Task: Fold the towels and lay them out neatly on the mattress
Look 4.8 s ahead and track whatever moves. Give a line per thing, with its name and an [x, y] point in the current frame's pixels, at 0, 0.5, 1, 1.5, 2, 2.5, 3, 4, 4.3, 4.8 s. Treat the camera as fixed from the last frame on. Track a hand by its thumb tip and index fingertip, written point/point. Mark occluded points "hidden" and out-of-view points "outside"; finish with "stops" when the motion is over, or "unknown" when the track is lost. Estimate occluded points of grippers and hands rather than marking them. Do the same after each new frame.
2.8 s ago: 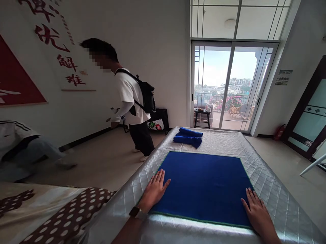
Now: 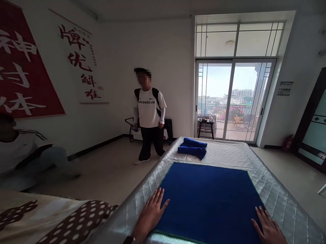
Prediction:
right hand: [256, 227]/[249, 217] [253, 224]/[249, 215] [251, 220]/[251, 208] [250, 220]/[251, 207] [252, 223]/[250, 210] [252, 211]/[249, 201] [238, 180]/[240, 173] [239, 176]/[242, 171] stops

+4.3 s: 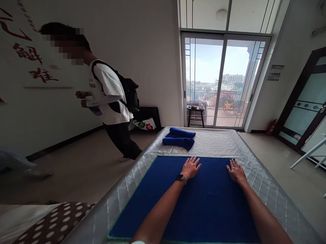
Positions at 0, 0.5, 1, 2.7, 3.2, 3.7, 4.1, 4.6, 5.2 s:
blue towel with green trim: [192, 194] [192, 194] [192, 194] [189, 189] [178, 188] [178, 184] [206, 196] [209, 197] [207, 195]
left hand: [183, 167]/[182, 163] [164, 161]/[163, 155] [159, 158]/[158, 156] unknown
right hand: [227, 165]/[231, 159] [227, 165]/[230, 159] [227, 165]/[230, 159] [155, 157]/[159, 156] [148, 146]/[150, 149] [188, 133]/[189, 138] [221, 154]/[221, 158] [221, 158]/[222, 157] [221, 156]/[220, 154]

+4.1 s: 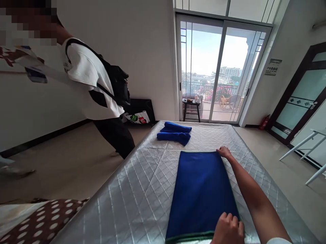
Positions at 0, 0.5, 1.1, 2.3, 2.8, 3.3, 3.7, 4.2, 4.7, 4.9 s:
blue towel with green trim: [203, 190] [205, 190] [203, 189] [196, 196] outside [196, 213] [219, 197] [214, 234] hidden [176, 224]
left hand: [241, 224]/[237, 229] [189, 195]/[189, 199] [187, 152]/[182, 153] [158, 99]/[156, 100] unknown
right hand: [217, 149]/[218, 153] [217, 153]/[218, 152] [217, 151]/[216, 149] [267, 186]/[243, 163] [166, 159]/[156, 141] [204, 135]/[210, 141] [205, 146]/[202, 143] [244, 184]/[237, 173] outside/[312, 139] [262, 137]/[257, 131]

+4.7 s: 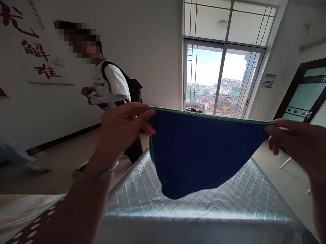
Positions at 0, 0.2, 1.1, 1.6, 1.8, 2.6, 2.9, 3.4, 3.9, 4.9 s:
blue towel with green trim: [201, 149] [196, 167] [197, 170] [194, 177] stops
left hand: [155, 108]/[152, 108] [169, 115]/[165, 115] [175, 188]/[176, 187] [168, 201]/[170, 199] [167, 204]/[171, 203] [204, 190]/[205, 183] [200, 189]/[198, 178] [182, 193]/[177, 181] [180, 197]/[175, 184] [183, 167]/[179, 161]
right hand: [266, 128]/[262, 126] [240, 126]/[241, 126] [218, 188]/[218, 195] [219, 204]/[219, 205] [220, 206]/[218, 206] [208, 184]/[210, 176] [208, 185]/[210, 176] [208, 178]/[210, 171] [205, 172]/[208, 165] [206, 172]/[209, 165]

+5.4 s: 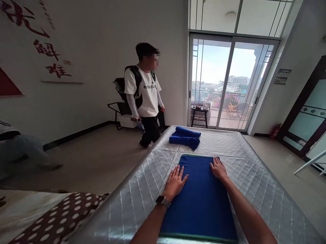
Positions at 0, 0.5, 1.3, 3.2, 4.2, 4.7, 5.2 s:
left hand: [187, 174]/[182, 166] [203, 174]/[201, 166] [186, 159]/[184, 153] [209, 170]/[209, 164] [191, 165]/[184, 159] [204, 177]/[204, 170] [188, 172]/[182, 164]
right hand: [210, 162]/[213, 156] [210, 162]/[214, 157] [210, 163]/[214, 157] [211, 162]/[215, 157] [211, 169]/[216, 163] stops

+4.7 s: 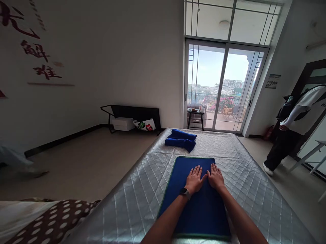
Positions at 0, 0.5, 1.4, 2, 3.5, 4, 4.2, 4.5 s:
left hand: [200, 178]/[200, 171] [184, 174]/[178, 166] [204, 183]/[202, 175] [185, 185]/[179, 175] [183, 200]/[179, 186] [179, 203]/[176, 188] [182, 203]/[178, 188] [206, 208]/[205, 193]
right hand: [208, 170]/[211, 164] [208, 171]/[212, 165] [208, 180]/[211, 171] [208, 184]/[211, 175] [209, 198]/[212, 186] [207, 203]/[212, 190] stops

